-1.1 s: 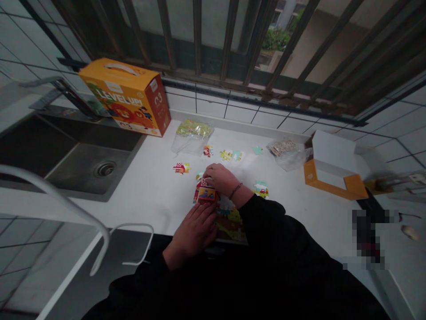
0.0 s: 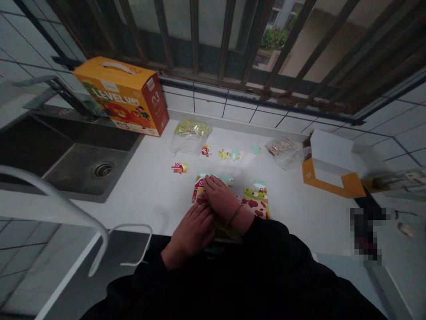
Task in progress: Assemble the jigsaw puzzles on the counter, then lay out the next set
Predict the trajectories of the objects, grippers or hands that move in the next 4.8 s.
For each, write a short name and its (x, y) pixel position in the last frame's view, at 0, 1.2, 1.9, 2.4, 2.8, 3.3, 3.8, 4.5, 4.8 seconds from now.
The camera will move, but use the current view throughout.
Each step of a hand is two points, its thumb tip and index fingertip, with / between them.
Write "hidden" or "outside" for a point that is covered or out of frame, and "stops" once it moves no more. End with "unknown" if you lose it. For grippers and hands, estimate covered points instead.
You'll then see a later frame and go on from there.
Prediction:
red and yellow barn puzzle piece: (180, 167) (180, 167) (182, 171) (221, 189) (224, 188) (225, 188) (225, 187) (224, 186) hidden
left hand: (213, 228)/(218, 219) (194, 191)/(197, 180) (181, 176)/(179, 164) (220, 195)/(225, 186) (224, 193)/(226, 186) (222, 195)/(226, 194) (221, 205)/(226, 193) stops
right hand: (205, 194)/(201, 183) (254, 225)/(246, 221) (261, 228)/(255, 227) (247, 219)/(243, 219) (247, 222)/(243, 222) (244, 219)/(239, 218) (227, 212)/(227, 193) (228, 209)/(227, 191) (242, 163)/(238, 154)

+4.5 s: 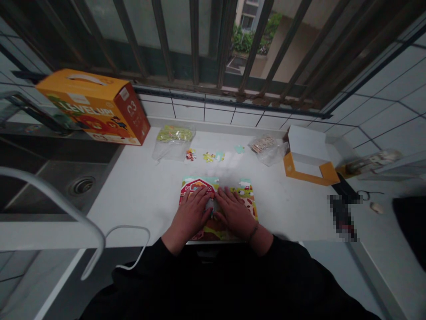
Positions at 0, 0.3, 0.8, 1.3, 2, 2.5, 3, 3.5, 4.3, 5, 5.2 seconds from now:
pale green and white puzzle piece: (220, 156) (220, 156) (226, 162) (226, 176) (222, 180) stops
teal puzzle piece: (240, 149) (240, 149) (240, 149) (240, 149) (240, 149) (240, 150) (240, 159) (240, 166) (236, 179) (233, 181) (232, 181)
right hand: (215, 211)/(214, 193) (226, 164)/(223, 156) (225, 166)/(226, 159) (223, 180)/(225, 180) (223, 179)/(227, 176) (241, 152)/(241, 151) (238, 161)/(242, 156) (243, 165)/(244, 163) (239, 185)/(238, 179) (236, 185)/(235, 183) (237, 186)/(234, 184)

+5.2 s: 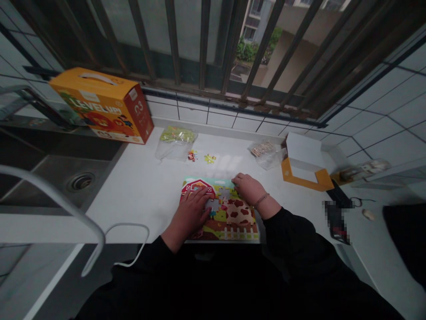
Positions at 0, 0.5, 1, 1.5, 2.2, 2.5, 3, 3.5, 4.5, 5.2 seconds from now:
yellow-green puzzle piece: (210, 158) (210, 158) (212, 162) (231, 173) (225, 191) (222, 192) (222, 192) (220, 192) hidden hidden
red, white and orange puzzle piece: (192, 156) (192, 156) (192, 156) (192, 156) (192, 156) (192, 156) (192, 156) (192, 156) (211, 170) (212, 205)
left hand: (208, 208)/(212, 196) (210, 221)/(211, 208) (213, 240)/(213, 214) (214, 239)/(213, 216) (213, 238)/(213, 215) (213, 239)/(212, 215) (213, 238)/(213, 215) (214, 238)/(213, 216) (214, 239)/(213, 224) (213, 235)/(213, 213)
right hand: (236, 187)/(233, 186) (223, 167)/(222, 164) (212, 167)/(211, 158) (226, 176)/(229, 172) (225, 190)/(226, 189) (227, 190)/(227, 190) (224, 191)/(223, 194) (222, 190)/(221, 193) (211, 170)/(215, 171) (212, 201)/(214, 201)

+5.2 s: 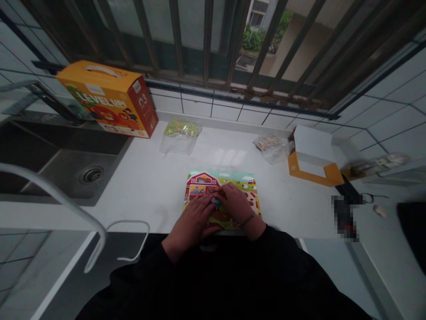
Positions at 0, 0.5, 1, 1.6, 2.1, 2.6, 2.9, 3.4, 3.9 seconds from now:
farm jigsaw puzzle: (222, 200) (222, 200) (222, 200) (222, 200) (222, 200) (222, 199) (227, 192) (229, 164) (229, 151)
red, white and orange puzzle piece: (216, 198) (216, 195) (216, 194) (216, 194) (216, 194) (215, 194) (220, 187) hidden hidden
left hand: (217, 228)/(217, 206) (211, 218)/(217, 200) (213, 216)/(219, 200) (214, 216)/(218, 202) (213, 216)/(218, 201) (210, 225)/(214, 204) (216, 213)/(218, 194) (209, 207)/(207, 202) (204, 216)/(198, 223)
right hand: (216, 195)/(218, 194) (217, 209)/(212, 196) (216, 213)/(213, 197) (220, 212)/(216, 197) (220, 213)/(216, 196) (220, 219)/(221, 198) (225, 209)/(226, 190) (229, 177)/(230, 163) (229, 161)/(230, 150)

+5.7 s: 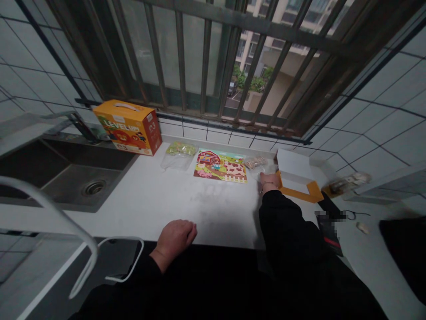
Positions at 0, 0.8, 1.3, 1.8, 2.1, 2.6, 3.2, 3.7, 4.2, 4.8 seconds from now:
clear plastic bag: (261, 166) (237, 216) (246, 214) (245, 214) (247, 216) (227, 206) (250, 191) (253, 166) stops
bunch of blue multicolored puzzle pieces: (256, 163) (235, 207) (238, 209) (236, 209) (235, 210) (240, 236) (235, 203) (230, 199) (223, 212) (221, 211)
left hand: (194, 227)/(189, 235) (199, 227)/(194, 228) (221, 210)/(223, 204) (222, 214)/(223, 213) (222, 216)/(225, 215) (209, 196)/(208, 199) (209, 193)/(212, 188) (220, 211)/(215, 190) (224, 229)/(226, 196) (226, 227)/(228, 201)
right hand: (257, 165)/(262, 166) (249, 239)/(239, 226) unknown

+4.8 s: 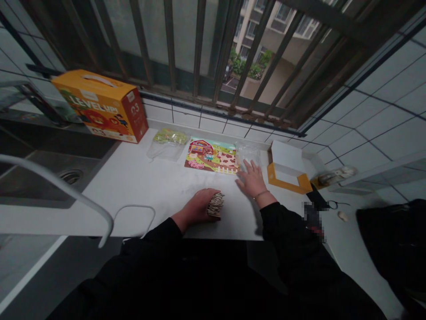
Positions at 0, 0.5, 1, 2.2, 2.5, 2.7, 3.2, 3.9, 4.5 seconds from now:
bunch of blue multicolored puzzle pieces: (215, 205) (213, 202) (212, 192) (209, 192) (209, 191) (207, 190) (208, 190) (208, 196) (209, 195)
left hand: (219, 220)/(221, 194) (215, 216)/(214, 190) (213, 205)/(209, 183) (206, 206)/(211, 188) (204, 206)/(207, 187) (195, 198)/(192, 181) (199, 207)/(202, 189) (214, 231)/(224, 213) (204, 230)/(214, 215)
right hand: (239, 180)/(239, 173) (212, 214)/(215, 189) (210, 199)/(217, 182) (217, 202)/(215, 188) (224, 198)/(228, 184) (230, 199)/(238, 186) (227, 205)/(230, 189) (234, 221)/(232, 206) (223, 230)/(223, 211)

